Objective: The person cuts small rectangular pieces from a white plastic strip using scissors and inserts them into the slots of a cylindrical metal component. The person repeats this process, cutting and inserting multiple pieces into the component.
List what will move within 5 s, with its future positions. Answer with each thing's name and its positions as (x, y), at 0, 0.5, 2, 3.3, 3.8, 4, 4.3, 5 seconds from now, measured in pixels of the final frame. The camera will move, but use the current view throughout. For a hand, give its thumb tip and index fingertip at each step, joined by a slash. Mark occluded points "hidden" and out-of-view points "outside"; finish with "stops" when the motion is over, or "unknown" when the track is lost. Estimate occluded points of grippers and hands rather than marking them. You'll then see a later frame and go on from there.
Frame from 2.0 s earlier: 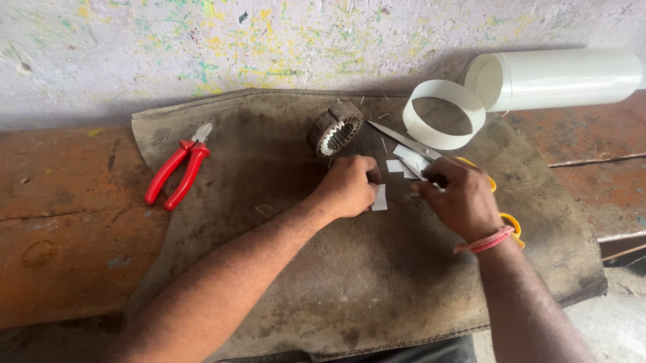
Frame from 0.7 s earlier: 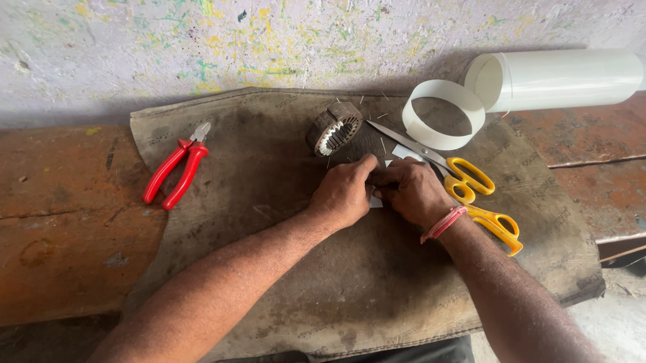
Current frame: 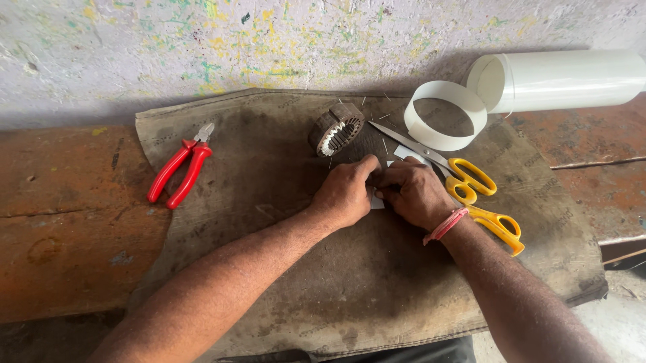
yellow-handled scissors with orange trim: (459, 208) (459, 209) (453, 220) (464, 219) (440, 203) (438, 202) (440, 202) (444, 210)
small white plastic piece: (376, 201) (375, 200) (381, 198) (383, 196) (371, 185) (369, 184) (371, 186) (375, 186)
left hand: (366, 187)/(374, 174) (365, 186)/(374, 176) (368, 202)/(383, 148) (374, 180)/(371, 170) (358, 179)/(367, 163) (356, 189)/(372, 162) (355, 189)/(371, 163) (354, 194)/(367, 174)
right hand: (380, 194)/(372, 185) (388, 198)/(379, 193) (392, 191)/(395, 189) (416, 191)/(412, 186) (394, 198)/(378, 182) (389, 197)/(374, 183) (391, 198)/(376, 184) (392, 210)/(380, 201)

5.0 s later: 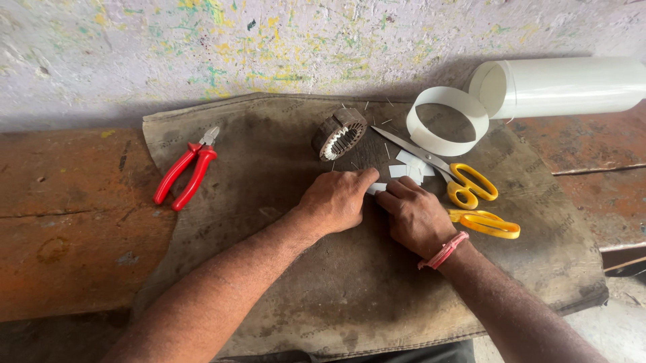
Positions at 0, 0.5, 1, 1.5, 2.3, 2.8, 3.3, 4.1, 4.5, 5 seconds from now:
yellow-handled scissors with orange trim: (444, 213) (449, 209) (459, 212) stops
small white plastic piece: (376, 189) (379, 184) (314, 108) (330, 105) (324, 114) (336, 136) (339, 135) (342, 146) stops
left hand: (355, 197)/(369, 177) (370, 187)/(377, 172) (319, 116)/(313, 123) (324, 109)/(328, 103) (322, 118)/(336, 112) (322, 121)/(327, 116) (327, 119)/(333, 117) (328, 131)/(332, 128) (327, 135)/(335, 131) (329, 136)/(331, 132)
right hand: (393, 213)/(381, 203) (395, 212)/(390, 203) (395, 194)/(404, 184) (394, 194)/(402, 186) (393, 194)/(401, 188) (394, 194)/(401, 189) (393, 195)/(400, 192) (393, 196)/(400, 192) (395, 195)/(401, 190) (469, 186)/(470, 171)

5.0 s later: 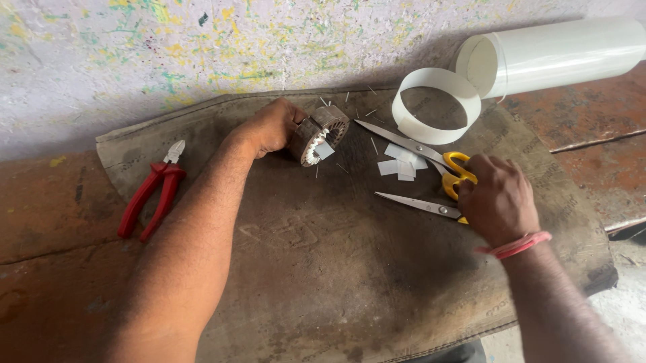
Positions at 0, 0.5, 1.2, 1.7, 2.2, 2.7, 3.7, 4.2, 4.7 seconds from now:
yellow-handled scissors: (434, 154) (431, 133) (390, 136) (382, 138) (368, 149) (364, 149) (367, 150) (366, 151) (376, 147)
small white plastic piece: (324, 150) (323, 150) (300, 120) (307, 52) (325, 68) (317, 68) (318, 67) (317, 68) (311, 67)
left hand: (308, 140)/(310, 134) (307, 142)/(311, 133) (301, 111)/(300, 114) (321, 51)/(319, 33) (330, 67)/(328, 57) (322, 66)/(320, 54) (324, 66)/(323, 55) (324, 66)/(322, 57) (322, 65)/(308, 65)
right hand: (463, 181)/(463, 164) (457, 174)/(455, 146) (391, 186)/(392, 140) (394, 193)/(384, 141) (381, 210)/(371, 150) (377, 208)/(369, 150) (378, 207)/(368, 153) (379, 206)/(368, 153) (389, 198)/(383, 154)

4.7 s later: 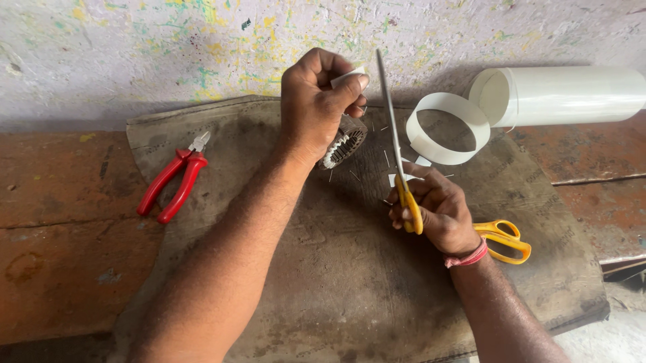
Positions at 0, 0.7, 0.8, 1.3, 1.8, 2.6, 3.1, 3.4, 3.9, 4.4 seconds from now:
yellow-handled scissors with orange trim: (459, 231) (459, 231) (459, 231) (476, 219) (470, 219) (468, 219) (470, 219) (470, 219) (482, 225) (467, 242)
yellow-handled scissors: (398, 159) (443, 168) (439, 165) (445, 169) stops
small white plastic piece: (348, 78) (407, 157) (408, 170) stops
small white plastic piece: (395, 180) (395, 180) (395, 180) (381, 214) (379, 218) (378, 219) (379, 219) (377, 219) (377, 218) (385, 213)
left hand: (361, 77)/(347, 76) (416, 151)/(406, 139) (412, 157)/(405, 150) (384, 200)/(393, 195) (378, 206)/(379, 176) (368, 206)/(373, 189) (366, 207)/(375, 189) (366, 204)/(377, 192) (373, 228)/(369, 208) (379, 225)/(377, 170)
right hand: (405, 208)/(403, 167) (465, 194)/(455, 182) (450, 195)/(447, 187) (427, 211)/(432, 198) (383, 212)/(376, 195) (384, 210)/(369, 194) (386, 212)/(378, 207) (391, 218)/(380, 210) (443, 209)/(440, 193) (405, 215)/(408, 211)

